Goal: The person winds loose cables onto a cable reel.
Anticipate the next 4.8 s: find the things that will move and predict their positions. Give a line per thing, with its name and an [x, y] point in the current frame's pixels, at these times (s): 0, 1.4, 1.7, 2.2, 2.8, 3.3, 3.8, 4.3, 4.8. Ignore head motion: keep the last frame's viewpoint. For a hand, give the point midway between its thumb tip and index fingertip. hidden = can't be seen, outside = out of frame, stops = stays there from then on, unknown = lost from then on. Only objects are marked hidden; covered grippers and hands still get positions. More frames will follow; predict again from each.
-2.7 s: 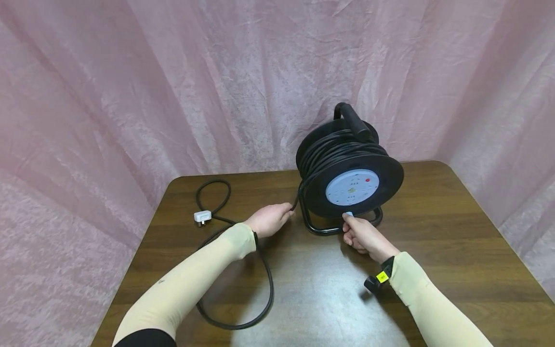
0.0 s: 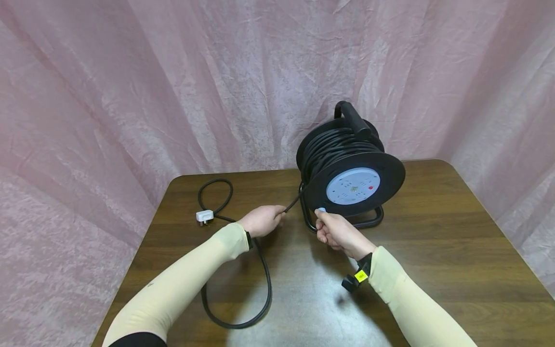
black cable with white plug: [258, 247] [260, 248] [259, 248] [260, 248] [260, 247] [263, 246] [267, 243] [271, 241] [273, 239]
left hand: [282, 215] [289, 200] [287, 201] [289, 199] [285, 197] [282, 198] stops
right hand: [314, 221] [307, 210] [308, 208] [309, 200] [317, 189] [323, 185] [334, 179] [342, 176] [356, 171]

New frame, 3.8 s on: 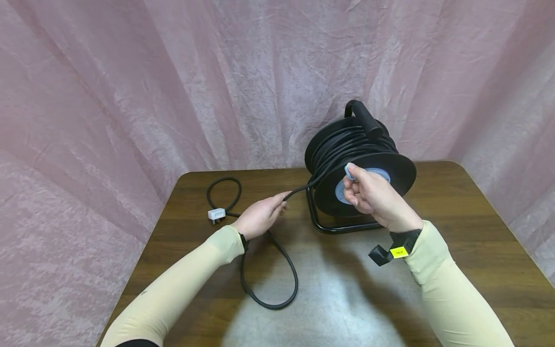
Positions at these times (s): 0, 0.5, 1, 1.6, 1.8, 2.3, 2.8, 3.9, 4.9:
black cable with white plug: [274, 241] [278, 239] [280, 238] stops
left hand: [287, 198] [288, 198] [288, 199] [290, 198] [290, 197] [295, 195] [296, 200] [301, 199] [304, 207]
right hand: [344, 178] [352, 176] [367, 171] [378, 171] [382, 171] [395, 175] [401, 186] [394, 200] [381, 211]

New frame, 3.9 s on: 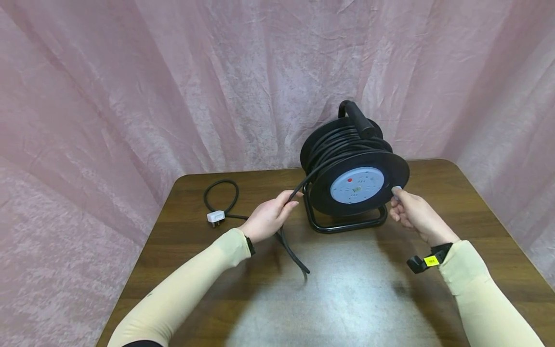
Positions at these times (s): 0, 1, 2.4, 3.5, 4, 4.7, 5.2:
black cable with white plug: [281, 235] [279, 234] [261, 220] [255, 216] [251, 212] [249, 208] [246, 205]
left hand: [296, 199] [299, 207] [302, 240] [298, 225] [296, 215] [294, 208] [290, 205]
right hand: [388, 198] [376, 209] [363, 218] [348, 222] [342, 223] [332, 223] [324, 222]

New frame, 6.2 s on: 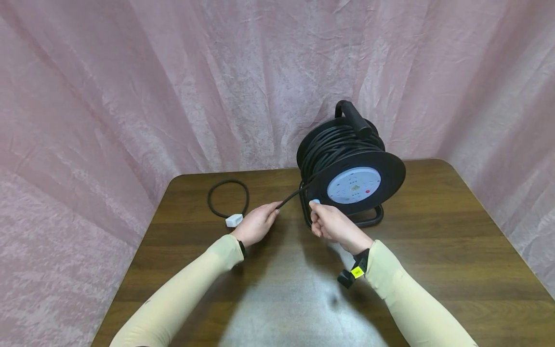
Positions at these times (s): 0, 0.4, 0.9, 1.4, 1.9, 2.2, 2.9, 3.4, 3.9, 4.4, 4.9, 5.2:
black cable with white plug: [246, 204] [253, 203] [261, 203] [263, 203] [265, 203] [267, 203] [264, 203] [264, 203] [266, 203] [277, 209] stops
right hand: [309, 213] [308, 208] [309, 203] [313, 195] [320, 186] [327, 182] [340, 175] [353, 171] [369, 169] [377, 171] [384, 175] [388, 179]

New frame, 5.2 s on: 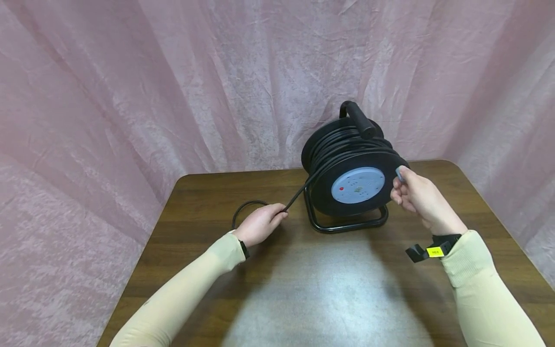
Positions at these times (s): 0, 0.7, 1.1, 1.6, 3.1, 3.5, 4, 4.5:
black cable with white plug: [284, 209] [269, 209] [277, 210] [281, 210] [272, 190] [274, 188] stops
left hand: [285, 215] [283, 215] [282, 217] [284, 216] [253, 206] [256, 206] [262, 205] [267, 205]
right hand: [393, 179] [392, 192] [388, 200] [380, 207] [354, 219] [347, 220] [338, 221] [331, 221]

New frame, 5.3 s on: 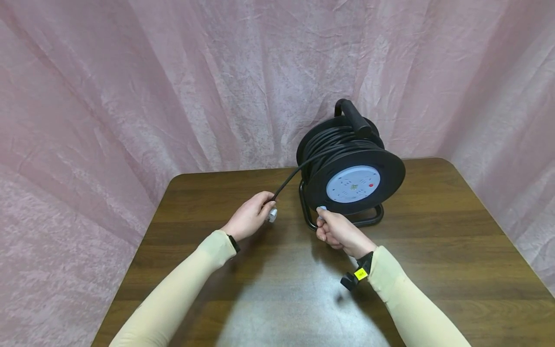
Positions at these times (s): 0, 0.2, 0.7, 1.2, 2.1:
black cable with white plug: [279, 190] [282, 190] [289, 190] [297, 191] [301, 190]
left hand: [274, 202] [277, 200] [286, 195] [292, 192] [300, 193]
right hand: [315, 219] [313, 218] [309, 213] [308, 208] [304, 198]

